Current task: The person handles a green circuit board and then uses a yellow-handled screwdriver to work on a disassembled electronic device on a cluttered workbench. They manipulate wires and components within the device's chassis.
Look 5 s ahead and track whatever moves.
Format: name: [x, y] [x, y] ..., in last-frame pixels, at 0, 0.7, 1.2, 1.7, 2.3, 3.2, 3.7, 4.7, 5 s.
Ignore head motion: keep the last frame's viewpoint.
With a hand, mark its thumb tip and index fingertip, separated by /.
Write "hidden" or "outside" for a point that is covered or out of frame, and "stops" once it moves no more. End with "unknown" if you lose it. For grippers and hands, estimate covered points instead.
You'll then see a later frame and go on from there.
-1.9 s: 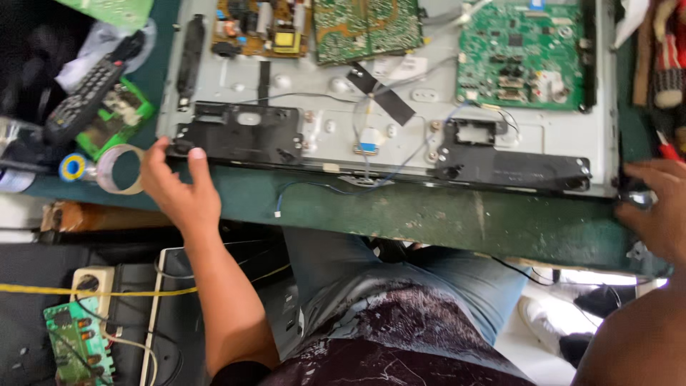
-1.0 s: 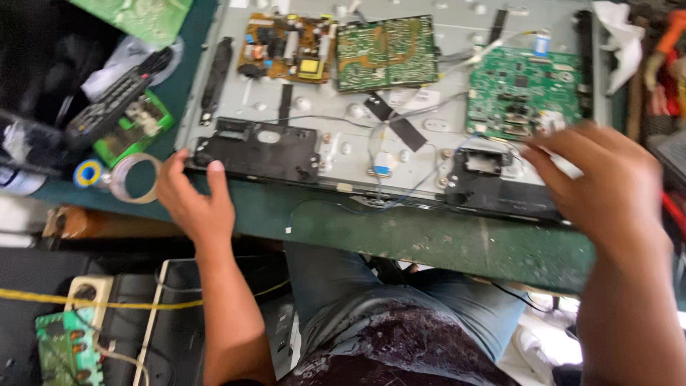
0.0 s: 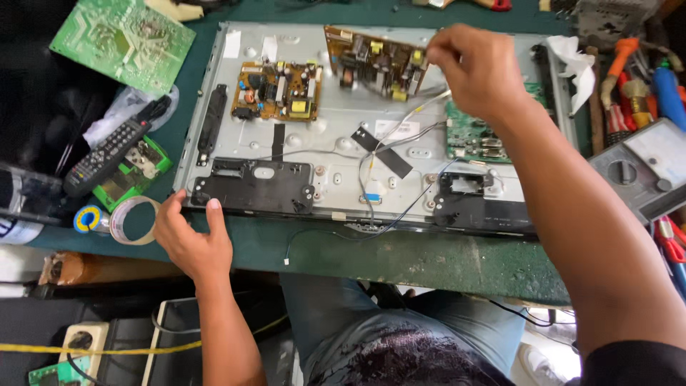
green and brown circuit board: [375, 64] [400, 66] [384, 104] [373, 207] [371, 217] [378, 231] [352, 254] outside outside
left hand: [210, 203]/[183, 195] [211, 203]/[182, 196] [282, 232]/[301, 196] [296, 185]/[315, 181] [314, 186]/[319, 166] [318, 216]/[314, 193] [302, 250]/[286, 236] outside outside
right hand: [435, 53]/[432, 53] [471, 32]/[472, 38] [472, 66]/[467, 73] [452, 231]/[440, 234] [436, 242]/[431, 255] [455, 251]/[442, 255] [433, 254]/[425, 255] [496, 246]/[496, 243] [570, 284]/[568, 284]

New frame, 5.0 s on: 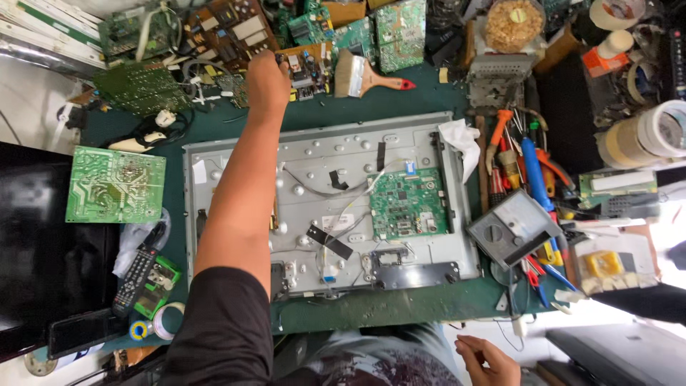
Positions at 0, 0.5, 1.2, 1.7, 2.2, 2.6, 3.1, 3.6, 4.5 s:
green and brown circuit board: [304, 71] [292, 84] [292, 90] stops
grey analog multimeter: [512, 228] [512, 228] [510, 233] [659, 337] [662, 322] [618, 276] [641, 275] [621, 270] [621, 270]
small yellow box: [602, 265] [602, 265] [602, 265] [602, 265] [596, 267] [592, 252] [619, 267] [614, 272] [614, 272]
left hand: [286, 65]/[275, 60] [271, 77]/[260, 64] [284, 262]/[282, 246] [533, 306]/[542, 282] [583, 282]/[599, 243] [583, 270]/[595, 227] [606, 281]/[626, 242] [570, 322]/[578, 290] [373, 344]/[371, 327]
right hand: [458, 343]/[458, 342] [511, 326]/[511, 338] [520, 259]/[528, 258] [662, 377]/[666, 369] [661, 356]/[665, 350] [618, 308]/[621, 307] [614, 299]/[617, 298] [618, 319]/[622, 314] [529, 251]/[542, 241]

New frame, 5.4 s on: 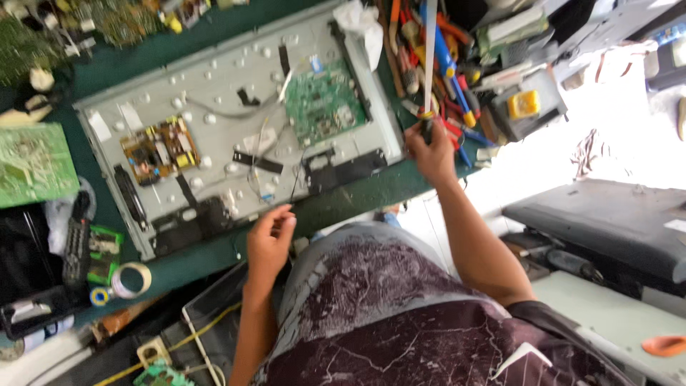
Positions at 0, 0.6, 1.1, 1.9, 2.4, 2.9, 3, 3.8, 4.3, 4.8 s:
long yellow-and-black-handled screwdriver: [427, 109] [311, 186] [271, 187] [270, 181] [266, 186] [258, 198] [267, 198] [287, 219] [278, 228] [279, 230]
crumpled white tissue: [361, 26] [361, 26] [361, 26] [361, 26] [364, 16] [301, 2] hidden hidden hidden hidden
left hand: [293, 220]/[289, 208] [259, 187]/[278, 176] [215, 200]/[236, 188] [215, 193]/[237, 181] [212, 198]/[234, 186] [207, 216]/[226, 201] [213, 210]/[233, 198] [232, 227]/[252, 214] [225, 242]/[243, 227] [225, 245]/[243, 230]
right hand: [405, 138]/[411, 135] [387, 44]/[383, 49] [389, 21]/[405, 25] [390, 5]/outside [373, 27]/[367, 8] unknown

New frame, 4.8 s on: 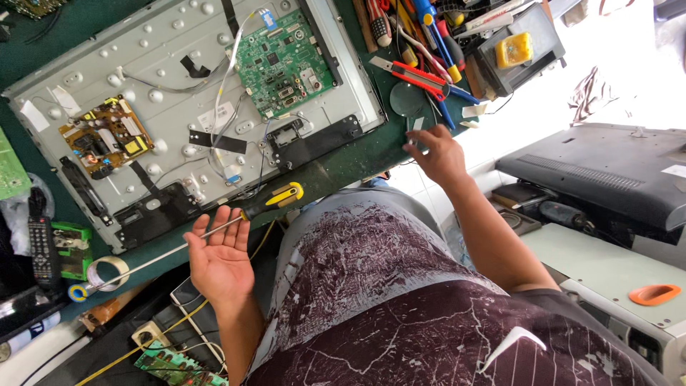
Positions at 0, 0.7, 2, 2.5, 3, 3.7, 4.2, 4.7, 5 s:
long yellow-and-black-handled screwdriver: [244, 214] [246, 210] [236, 225] [238, 223] [240, 222] [242, 224] [265, 215] [352, 143] [378, 129]
red utility knife: [414, 75] [414, 75] [396, 66] [401, 71] [450, 25] [452, 46] stops
left hand: [185, 238]/[204, 219] [183, 231]/[205, 213] [177, 251]/[196, 231] [179, 251]/[197, 229] [181, 249]/[200, 228] [183, 249]/[202, 229] [221, 233]/[231, 213] [232, 207]/[221, 182] [146, 259]/[145, 255]
right hand: [407, 147]/[410, 135] [384, 107]/[377, 95] [399, 78]/[413, 62] [402, 84]/[412, 77] [411, 53]/[422, 49] [378, 83]/[387, 80] [376, 111]/[390, 85] [350, 148]/[366, 152] [360, 141]/[372, 141]

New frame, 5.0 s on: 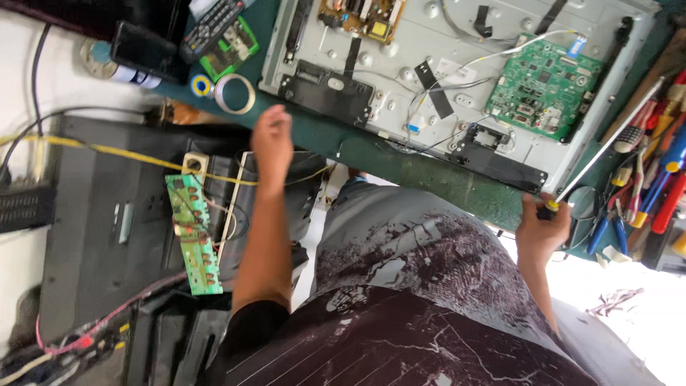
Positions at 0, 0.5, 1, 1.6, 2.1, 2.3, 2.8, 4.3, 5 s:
long yellow-and-black-handled screwdriver: [556, 200] [559, 194] [557, 199] [551, 233] [583, 231] [575, 238] [567, 230] [430, 184] [430, 186]
grey metal TV chassis: [450, 70] [439, 72] [438, 75] [434, 96] [439, 90] stops
left hand: [288, 115]/[286, 110] [279, 94]/[281, 87] [282, 100]/[280, 92] [279, 128]/[276, 119] [417, 110]/[410, 105] [403, 107]/[405, 111] [401, 101]/[405, 106] [305, 88]/[313, 91] [301, 97]/[306, 97]
right hand: [529, 194]/[539, 203] [536, 186]/[545, 196] [530, 192]/[544, 201] [527, 226]/[541, 231] [571, 239]/[595, 229] [562, 243]/[581, 234] [554, 238]/[573, 227] [428, 196]/[433, 179] [444, 202]/[438, 179]

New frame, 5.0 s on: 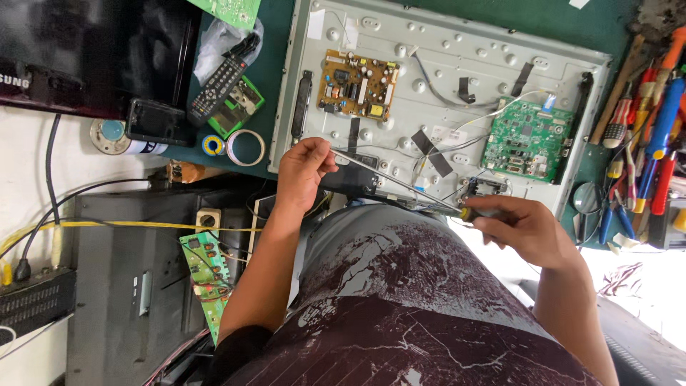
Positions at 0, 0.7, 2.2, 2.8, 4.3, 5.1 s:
long yellow-and-black-handled screwdriver: [463, 212] [473, 132] [319, 46] [327, 61] [506, 146] [492, 179]
left hand: [324, 147]/[328, 145] [334, 134]/[344, 133] [325, 173]/[327, 152] [315, 178]/[316, 157] [320, 158]/[324, 160] [330, 152]/[337, 156]
right hand: [481, 226]/[469, 204] [422, 135]/[431, 128] [298, 77]/[312, 67] [302, 81]/[311, 78] [470, 146]/[482, 143] [456, 175]/[469, 170]

